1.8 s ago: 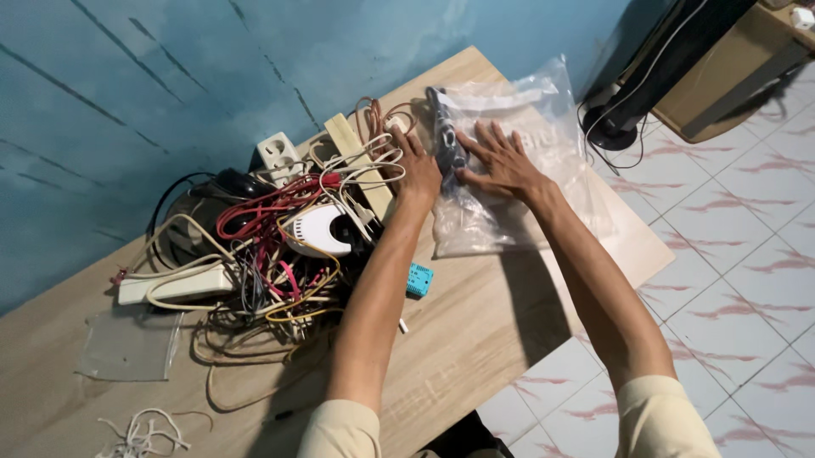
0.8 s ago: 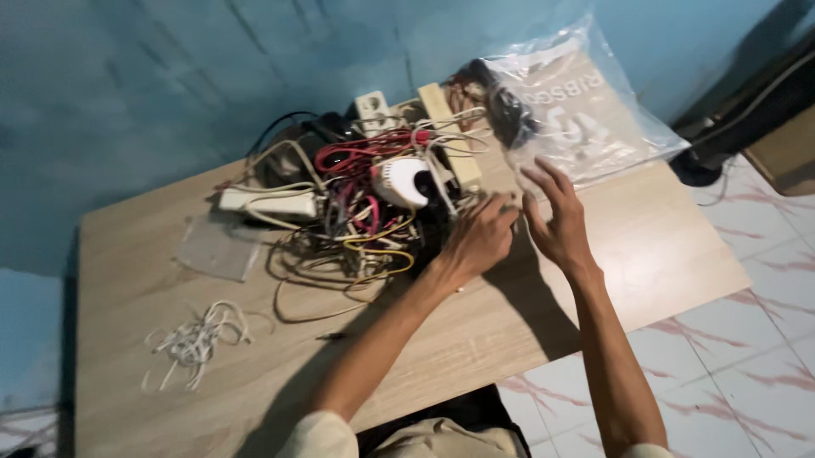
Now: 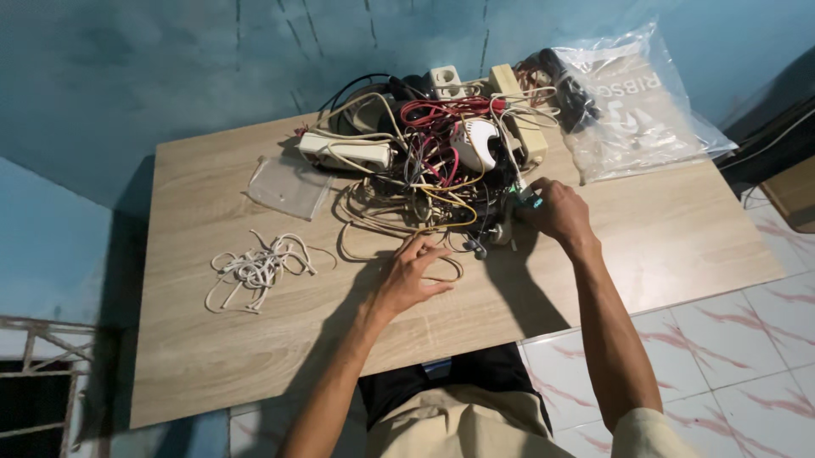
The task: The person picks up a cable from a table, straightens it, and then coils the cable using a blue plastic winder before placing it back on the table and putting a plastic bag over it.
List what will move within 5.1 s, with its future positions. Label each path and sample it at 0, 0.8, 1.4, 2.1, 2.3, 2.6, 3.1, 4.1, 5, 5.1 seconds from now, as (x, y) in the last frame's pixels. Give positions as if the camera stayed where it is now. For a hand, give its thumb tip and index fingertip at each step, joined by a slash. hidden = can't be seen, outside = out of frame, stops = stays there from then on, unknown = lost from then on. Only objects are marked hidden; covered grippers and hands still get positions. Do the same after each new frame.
small blue plastic winder box: (532, 201) (536, 202) (538, 191) (376, 288) (351, 312) (336, 323) (332, 327) (316, 332) (307, 332) (305, 332)
white cable with plug: (516, 134) (559, 151) (557, 151) (503, 210) (489, 245) (497, 263) (503, 275) (479, 242) (499, 273) (484, 274)
left hand: (451, 289)/(450, 254) (486, 211)/(477, 173) (533, 217)/(531, 174) (391, 297)/(387, 264) (373, 322)/(366, 282) (358, 335)/(351, 299) (351, 340)/(344, 308) (339, 337)/(337, 319) (337, 344)/(324, 311) (333, 344)/(321, 314)
right hand: (522, 213)/(535, 189) (526, 200)/(525, 187) (530, 208)/(536, 194) (413, 281)/(410, 276) (384, 297)/(384, 291) (417, 304)/(397, 290) (421, 318)/(407, 298) (470, 247)/(472, 239) (499, 297)/(494, 270) (451, 322)/(442, 295)

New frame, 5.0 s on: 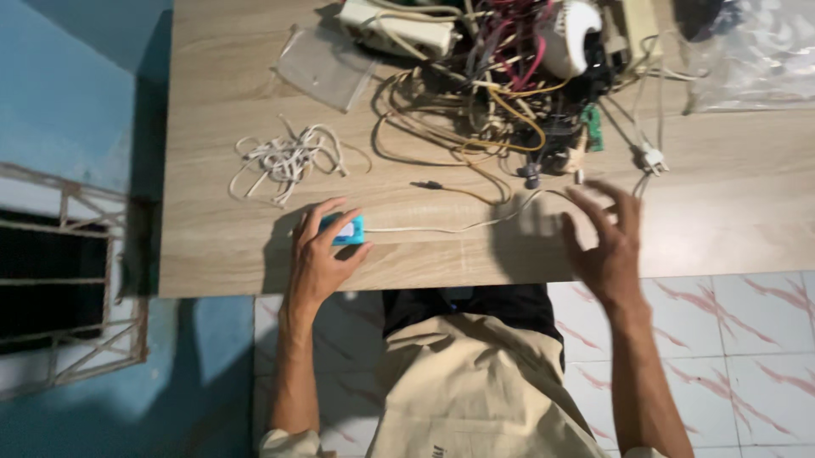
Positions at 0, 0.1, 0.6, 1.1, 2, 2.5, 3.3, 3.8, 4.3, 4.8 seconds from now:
small blue plastic winder box: (343, 229) (342, 229) (311, 231) (260, 242) stops
white cable with plug: (560, 195) (543, 194) (510, 190) (476, 192) (522, 204) (492, 211) (503, 221) (505, 224) (523, 223) (550, 226)
left hand: (368, 246)/(358, 209) (363, 245)/(353, 212) (330, 233)/(319, 213) (343, 262)/(330, 231) (356, 259)/(322, 226) (349, 275)/(330, 230) (354, 267)/(332, 230) (357, 267)/(328, 229) (329, 257)/(313, 224) (365, 239)/(313, 214)
right hand: (560, 221)/(563, 190) (498, 242)/(494, 210) (355, 274)/(351, 231) (377, 272)/(357, 227) (495, 221)/(489, 208) (360, 276)/(350, 233) (427, 241)/(424, 226) (442, 235)/(446, 234) (504, 229)/(500, 220) (536, 211)/(559, 215)

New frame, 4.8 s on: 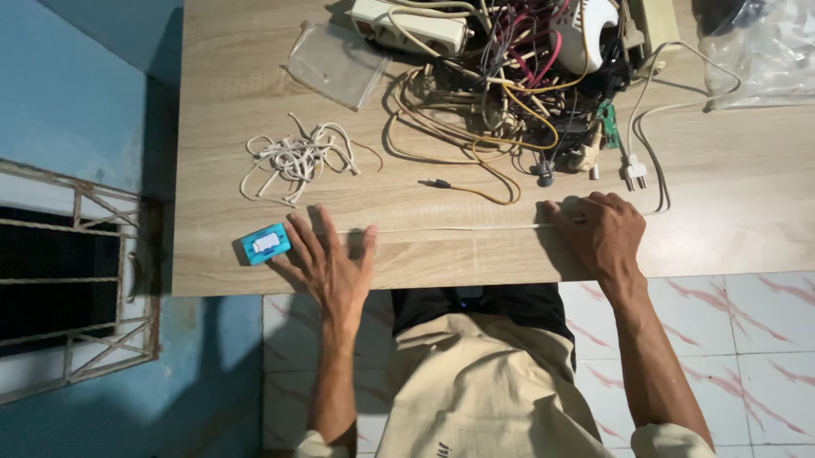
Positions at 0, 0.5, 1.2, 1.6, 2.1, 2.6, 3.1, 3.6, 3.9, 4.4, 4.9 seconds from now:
white cable with plug: (560, 224) (567, 229) (562, 209) (565, 208) (570, 208) (602, 207) (607, 209) (621, 206) (625, 202) (613, 201) (583, 204)
left hand: (372, 235)/(320, 210) (377, 232)/(325, 201) (386, 271)/(377, 229) (391, 270)/(379, 229) (478, 269)/(471, 221) (508, 272)/(506, 218) (545, 262)/(525, 213) (550, 233)/(529, 214) (545, 232)/(530, 212) (543, 228)/(535, 211) (514, 243)/(512, 216)
right hand: (546, 208)/(569, 213) (547, 230)/(565, 203) (411, 273)/(426, 223) (464, 263)/(488, 214) (497, 260)/(514, 214) (598, 239)/(622, 204) (643, 240)/(642, 203) (677, 214)/(689, 206) (724, 196)/(751, 202) (809, 182)/outside (589, 239)/(605, 197)

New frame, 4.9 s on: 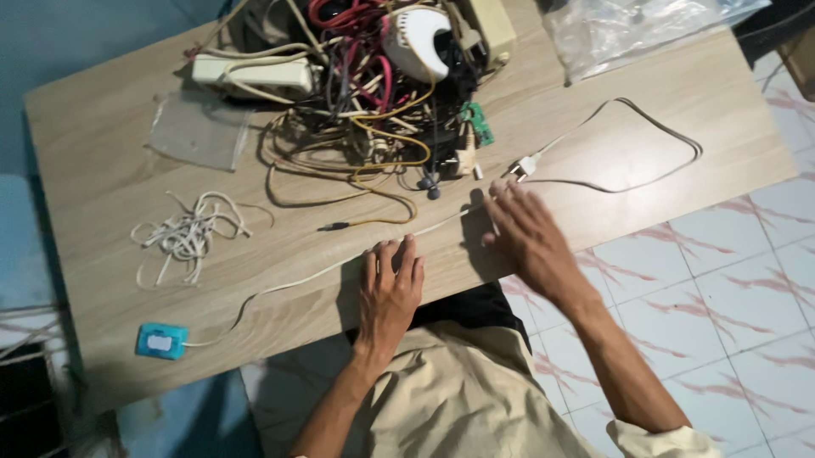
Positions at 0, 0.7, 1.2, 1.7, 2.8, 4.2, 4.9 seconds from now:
white cable with plug: (471, 210) (479, 213) (489, 205) (508, 190) (506, 182) stops
left hand: (420, 262)/(410, 239) (444, 274)/(437, 232) (440, 270)/(440, 230) (492, 260)/(488, 212) (584, 228)/(576, 181) (590, 231)/(581, 175) (592, 230)/(574, 170)
right hand: (487, 239)/(489, 198) (455, 259)/(457, 218) (597, 190)/(616, 154) (609, 185)/(619, 163) (807, 141)/(814, 130) (677, 131)/(691, 128) (654, 154)/(703, 121)

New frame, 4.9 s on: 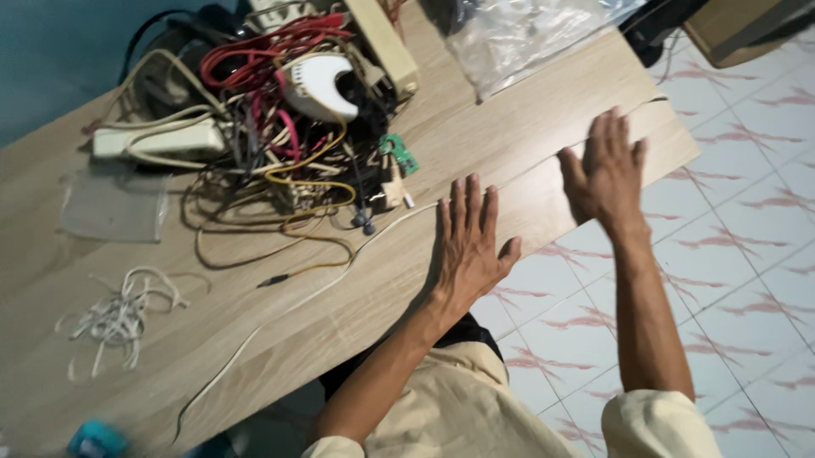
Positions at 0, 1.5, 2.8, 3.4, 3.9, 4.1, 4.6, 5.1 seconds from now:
small blue plastic winder box: (98, 441) (98, 441) (105, 403) (110, 395) stops
white cable with plug: (427, 206) (351, 267) (358, 262) (382, 248) (405, 235) (409, 229) (409, 230) (417, 225)
left hand: (517, 241)/(488, 186) (343, 327)/(287, 298) (118, 411)/(71, 408) (224, 373)/(168, 359) (211, 369)/(156, 360) (219, 356)/(159, 348) (480, 242)/(475, 206) (474, 216)/(478, 186)
right hand: (562, 156)/(599, 118) (375, 295)/(372, 250) (394, 271)/(397, 228) (436, 250)/(435, 214) (471, 226)/(468, 189) (473, 225)/(470, 188) (486, 226)/(477, 184) (495, 181)/(522, 193)

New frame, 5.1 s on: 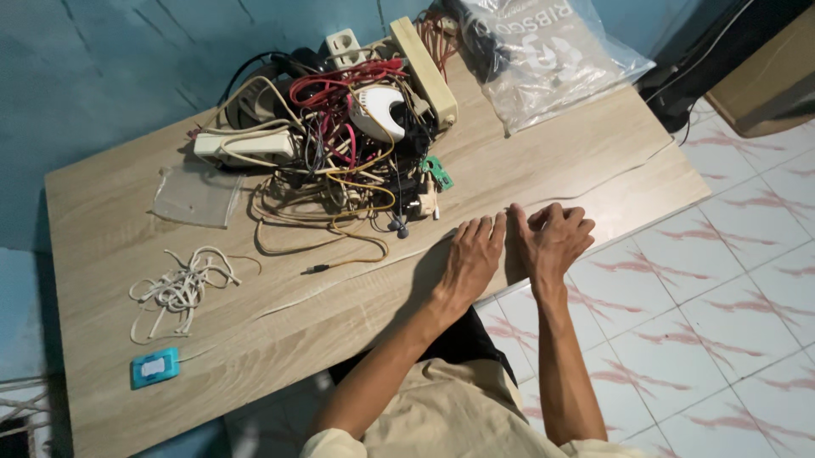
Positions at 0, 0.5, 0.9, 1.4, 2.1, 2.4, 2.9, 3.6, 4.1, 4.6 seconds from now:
small blue plastic winder box: (154, 368) (154, 368) (154, 368) (154, 368) (154, 368) (154, 368) (154, 369) (155, 371) (188, 356) (211, 347)
white cable with plug: (439, 242) (434, 243) (425, 249) (488, 218) (381, 248) (347, 267) (331, 284) (330, 291) (362, 285) (378, 273)
left hand: (492, 237)/(497, 211) (551, 202)/(546, 190) (559, 192)/(556, 182) (518, 155)/(506, 152) (220, 267)/(227, 255) (147, 309)/(175, 307) (140, 352)/(137, 348) (123, 375)/(114, 375) (155, 359)/(147, 358) (183, 348)/(172, 348)
right hand: (513, 208)/(538, 221) (523, 217)/(545, 212) (520, 222)/(543, 218) (509, 214)/(544, 222) (513, 219)/(537, 225) (526, 224)/(547, 226) (506, 231)/(505, 229) (495, 232)/(492, 227) (521, 222)/(520, 218) (540, 217)/(542, 205)

